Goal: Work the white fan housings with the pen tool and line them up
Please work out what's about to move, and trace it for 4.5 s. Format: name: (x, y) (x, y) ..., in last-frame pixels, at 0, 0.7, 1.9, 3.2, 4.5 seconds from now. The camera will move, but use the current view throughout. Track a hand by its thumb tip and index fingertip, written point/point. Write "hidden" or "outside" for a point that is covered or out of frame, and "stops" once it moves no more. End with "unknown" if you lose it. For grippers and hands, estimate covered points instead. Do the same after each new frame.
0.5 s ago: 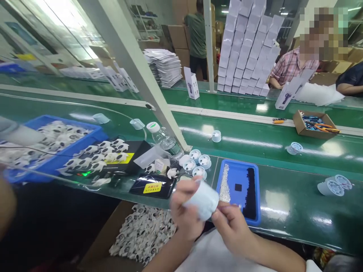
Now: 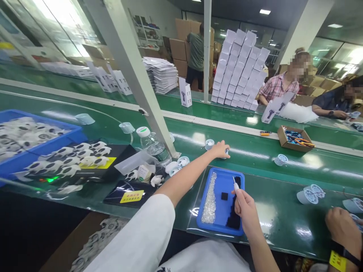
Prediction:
white fan housing: (209, 144) (196, 157) (157, 200) (159, 204) (188, 192)
white pen tool: (236, 187) (228, 178) (243, 179) (242, 179) (217, 203)
left hand: (232, 152)/(229, 148) (203, 159)/(198, 150) (149, 193)/(150, 194) (155, 200)/(156, 198) (186, 189)/(187, 189)
right hand: (238, 190)/(231, 196) (224, 177)/(225, 177) (240, 178)/(240, 179) (240, 178)/(240, 179) (217, 206)/(218, 201)

